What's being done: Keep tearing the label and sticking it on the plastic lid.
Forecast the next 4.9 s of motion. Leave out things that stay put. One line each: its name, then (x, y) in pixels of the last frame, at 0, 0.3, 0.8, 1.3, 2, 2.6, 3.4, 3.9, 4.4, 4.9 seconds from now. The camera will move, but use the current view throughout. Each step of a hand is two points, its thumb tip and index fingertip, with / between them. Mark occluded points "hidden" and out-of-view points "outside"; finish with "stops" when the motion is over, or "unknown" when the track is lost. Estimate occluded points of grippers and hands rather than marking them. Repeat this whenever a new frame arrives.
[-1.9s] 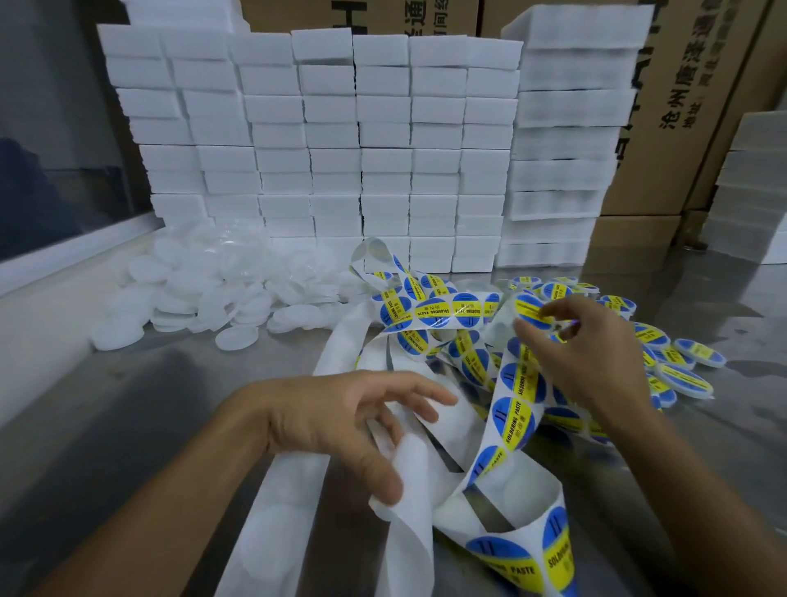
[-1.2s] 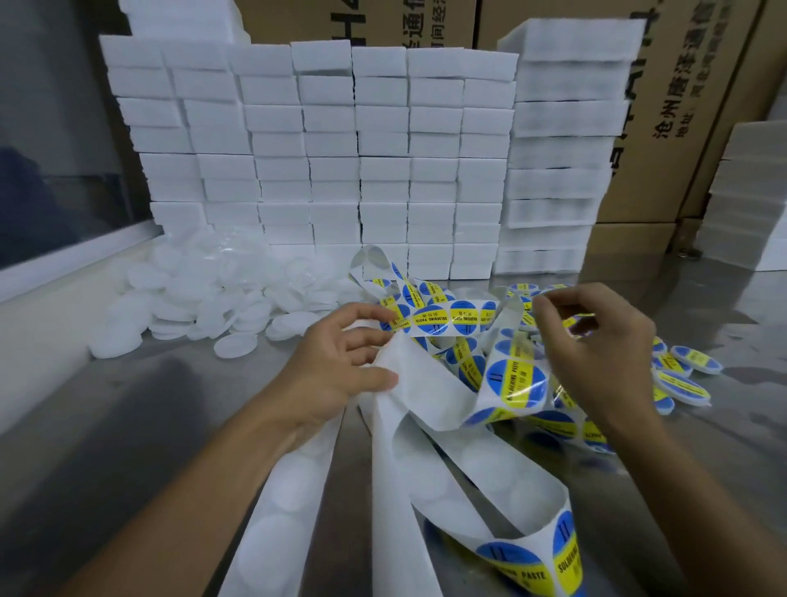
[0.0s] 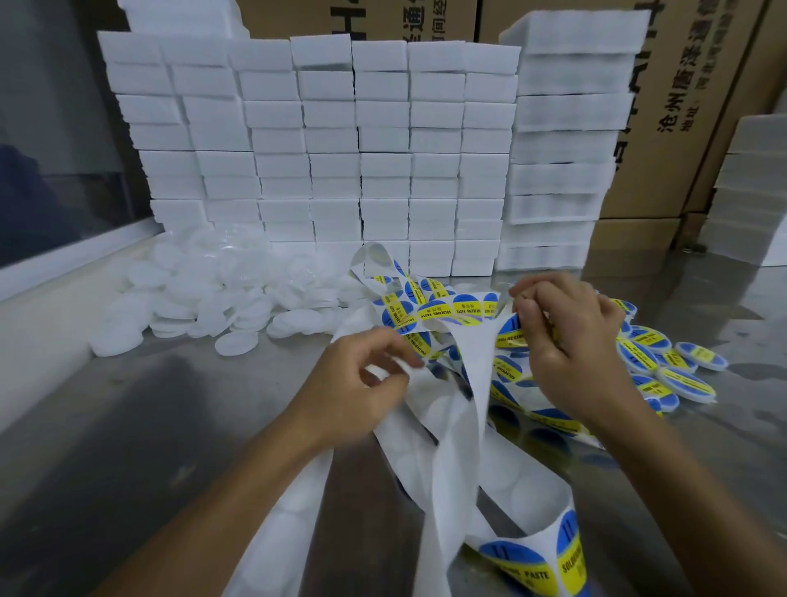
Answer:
long strip of blue and yellow labels: (467, 382) (440, 389) (437, 388) (431, 361) (427, 368) (425, 390) (456, 473) stops
round white plastic lid: (236, 342) (236, 342) (236, 342) (236, 342) (236, 342) (236, 342) (235, 340) (277, 357) (340, 303) (397, 307)
round blue and yellow sticker: hidden hidden (446, 383) (443, 335) (435, 323) (429, 331) (471, 294) (461, 298) stops
round blue and yellow sticker: hidden hidden (493, 351) (460, 283) (427, 286) (421, 297) (478, 491) stops
round blue and yellow sticker: hidden hidden hidden (475, 244) (423, 261) (412, 274) (471, 427) stops
left hand: (413, 373)/(426, 363) (467, 395)/(452, 323) (426, 378)/(436, 391) (449, 362)/(458, 369) (429, 357)/(438, 359) (432, 354)/(432, 374) (279, 357)/(252, 332) (270, 362)/(272, 375) (301, 291)/(312, 299) (377, 316)/(383, 301)
right hand: (525, 304)/(515, 324) (488, 327)/(482, 335) (551, 290)/(531, 298) (523, 285)/(550, 262) (442, 351)/(439, 341) (444, 346)/(449, 355) (494, 316)/(490, 310) (482, 325)/(478, 311) (483, 315)/(487, 293) (475, 310)/(495, 281)

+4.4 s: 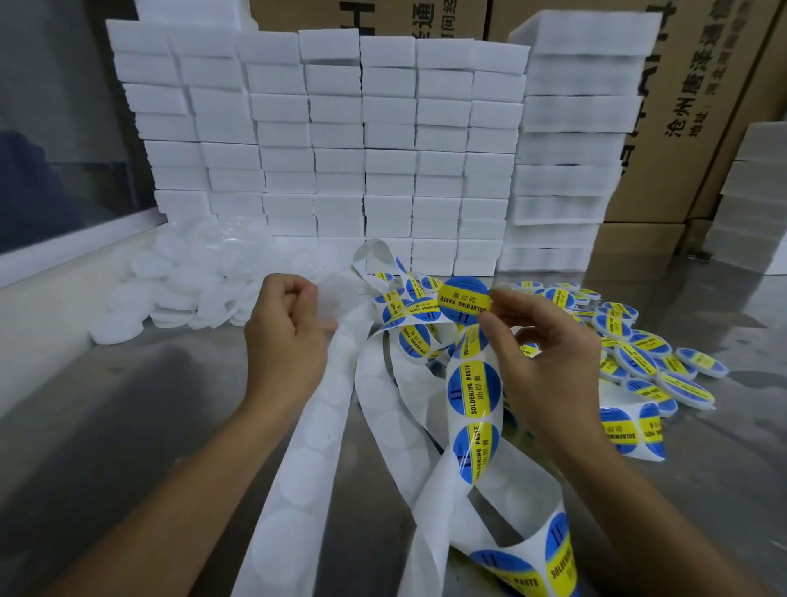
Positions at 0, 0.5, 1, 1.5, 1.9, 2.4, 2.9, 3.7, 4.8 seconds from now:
round white plastic lid: (341, 297) (397, 303) (433, 326) (417, 326) (425, 326) (427, 327) (427, 328) (438, 327) (467, 353)
round blue and yellow sticker: (464, 300) (467, 298) (481, 270) (465, 296) (435, 320) (429, 326) (430, 328) (437, 328) (459, 356)
left hand: (301, 284)/(312, 293) (377, 311)/(384, 297) (413, 337)/(413, 319) (399, 338)/(397, 323) (409, 338)/(405, 322) (412, 337)/(405, 323) (413, 339)/(409, 321) (421, 343)/(423, 316) (437, 366)/(458, 329)
right hand: (484, 314)/(488, 291) (475, 308)/(496, 280) (454, 328)/(490, 283) (485, 301)/(480, 301) (456, 323)/(456, 320) (452, 327)/(452, 322) (446, 335)/(446, 329) (438, 336)/(453, 312) (452, 324)/(490, 347)

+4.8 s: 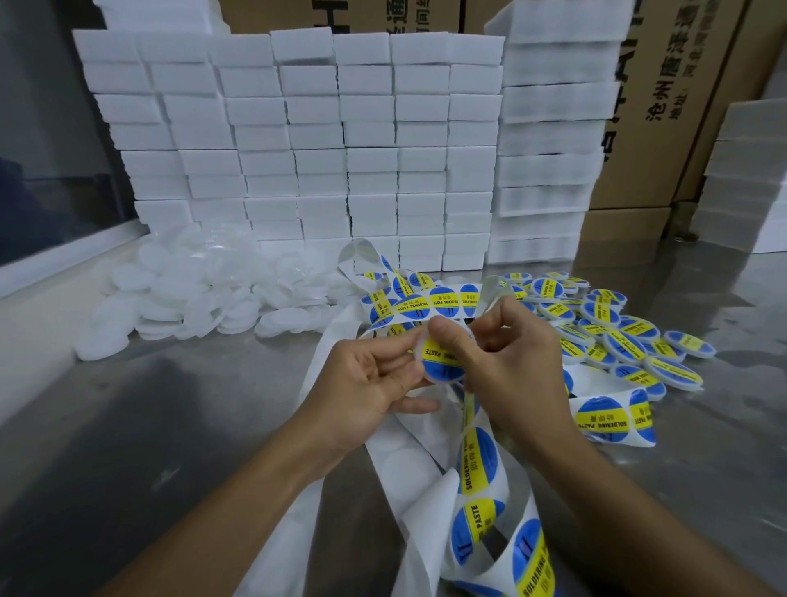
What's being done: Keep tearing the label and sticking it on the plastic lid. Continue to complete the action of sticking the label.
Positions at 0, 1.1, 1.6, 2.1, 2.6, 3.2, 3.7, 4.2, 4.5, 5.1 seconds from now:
long strip of blue and yellow labels: (455, 486) (408, 397) (389, 385) (364, 385) (377, 390) (401, 363) (397, 374) (406, 374) (396, 371) (440, 453)
round white plastic lid: (443, 351) (503, 303) hidden hidden hidden hidden hidden hidden hidden hidden
round blue and yellow sticker: (443, 353) (503, 303) hidden hidden hidden hidden hidden hidden hidden hidden
round blue and yellow sticker: (476, 527) (437, 441) (405, 412) (372, 384) (380, 385) (408, 317) (403, 330) (416, 343) (463, 306) (443, 303)
round blue and yellow sticker: (477, 459) (401, 407) (377, 372) (344, 355) (359, 341) (409, 276) (394, 300) (393, 314) (389, 307) (459, 424)
left hand: (422, 364)/(440, 326) (400, 365)/(388, 353) (380, 319)/(380, 336) (329, 296)/(350, 322) (351, 296)/(367, 325) (399, 341)/(404, 339) (398, 346)/(388, 375) (398, 351)/(380, 380) (393, 353)/(378, 384) (298, 326)/(298, 312)
right hand: (432, 321)/(473, 342) (518, 293)/(526, 283) (569, 313)/(585, 308) (377, 422)/(370, 349) (394, 379)/(406, 349) (418, 351)/(416, 312) (418, 351)/(424, 352) (446, 337)/(448, 345) (489, 314)/(486, 318) (465, 318)/(459, 305)

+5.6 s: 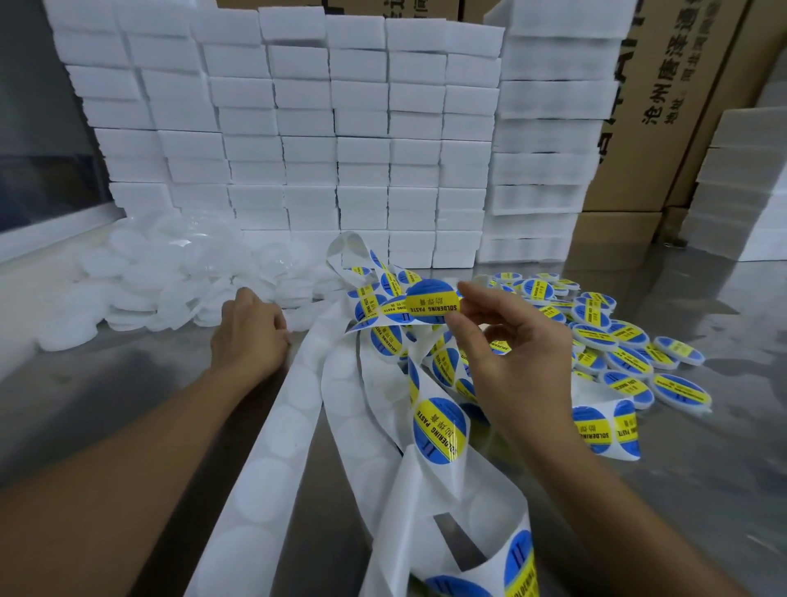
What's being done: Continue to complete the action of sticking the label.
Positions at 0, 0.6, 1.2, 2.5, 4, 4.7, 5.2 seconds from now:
round white plastic lid: (293, 319) (288, 305) (378, 326) (373, 329) (399, 343) (378, 354) (383, 351)
round blue and yellow sticker: (432, 300) (407, 307) (448, 264) (397, 322) (415, 338) (395, 346) (395, 344)
left hand: (284, 329)/(282, 336) (275, 296)/(278, 300) (383, 341)/(376, 323) (375, 334)/(374, 324) (400, 359)/(406, 319) (370, 338)/(382, 318) (370, 335)/(381, 319)
right hand: (451, 314)/(457, 284) (435, 318)/(437, 311) (430, 320)/(457, 276) (427, 320)/(419, 315) (429, 317)/(423, 314) (391, 362)/(405, 315) (409, 345)/(406, 315)

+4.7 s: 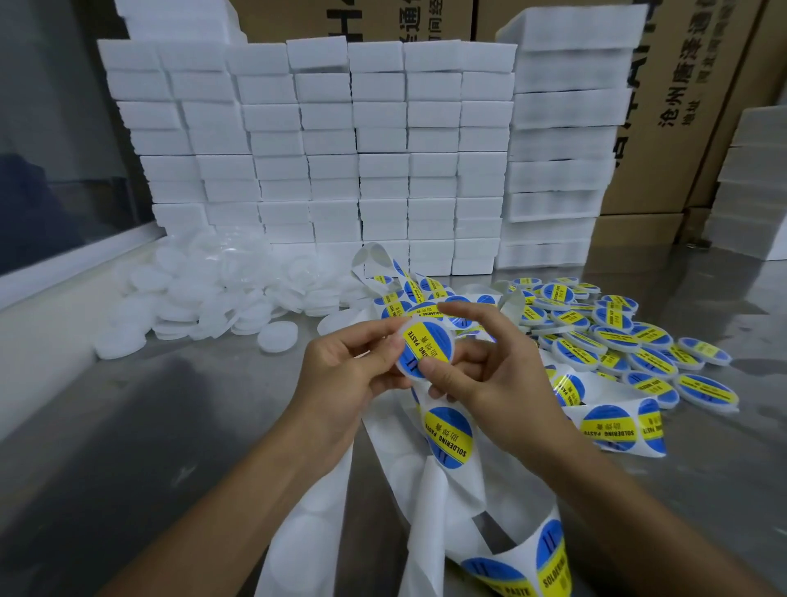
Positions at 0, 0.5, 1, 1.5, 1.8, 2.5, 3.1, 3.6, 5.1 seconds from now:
long strip of blue and yellow labels: (443, 468) (443, 468) (443, 468) (434, 418) (420, 391) (400, 389) (410, 375) (421, 383) (439, 444)
round white plastic lid: (425, 348) (425, 346) (437, 338) (574, 333) (577, 334) hidden hidden hidden hidden
round blue and yellow sticker: (425, 348) (425, 346) (439, 338) (574, 333) (577, 334) hidden hidden hidden hidden
round blue and yellow sticker: (448, 436) (448, 436) (448, 436) (442, 445) (420, 402) (398, 378) (416, 323) (431, 338) (459, 299)
left hand: (403, 340)/(412, 322) (401, 339)/(411, 324) (419, 341)/(417, 330) (460, 402)/(415, 408) (418, 358)/(391, 367) (402, 339)/(383, 337) (411, 344)/(403, 338) (415, 364)/(425, 312) (368, 324)/(358, 344)
right hand: (422, 363)/(434, 319) (437, 347)/(434, 320) (424, 359)/(439, 310) (548, 329)/(567, 335) (560, 322)/(564, 328) (398, 398)/(408, 359) (417, 371)/(415, 349) (446, 345)/(448, 307) (478, 312)/(477, 313)

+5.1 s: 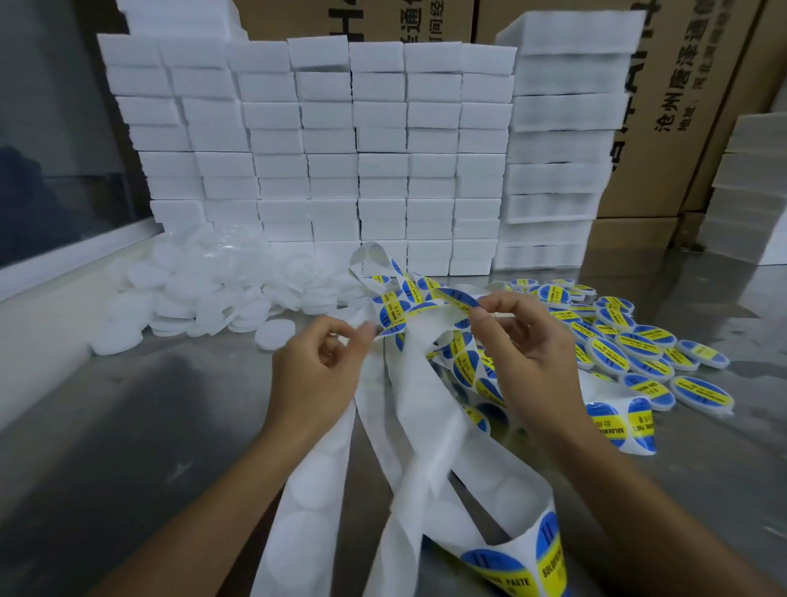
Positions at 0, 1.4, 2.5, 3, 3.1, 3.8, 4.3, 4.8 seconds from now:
round white plastic lid: hidden (307, 383) (358, 322) (391, 331) (397, 333) (415, 334) (417, 337) (422, 335)
round blue and yellow sticker: (457, 298) (435, 314) (439, 307) (446, 312) (437, 318) (419, 334) stops
left hand: (366, 322)/(356, 342) (323, 373)/(314, 367) (347, 321)/(345, 310) (377, 340)/(373, 328) (383, 342)/(378, 330) (398, 341)/(401, 328) (402, 346)/(399, 331) (409, 351)/(401, 328)
right hand: (476, 312)/(474, 312) (453, 329)/(450, 307) (458, 322)/(451, 318) (470, 313)/(485, 277) (458, 320)/(485, 276) (440, 336)/(461, 309) (440, 341)/(460, 318) (436, 342)/(458, 327)

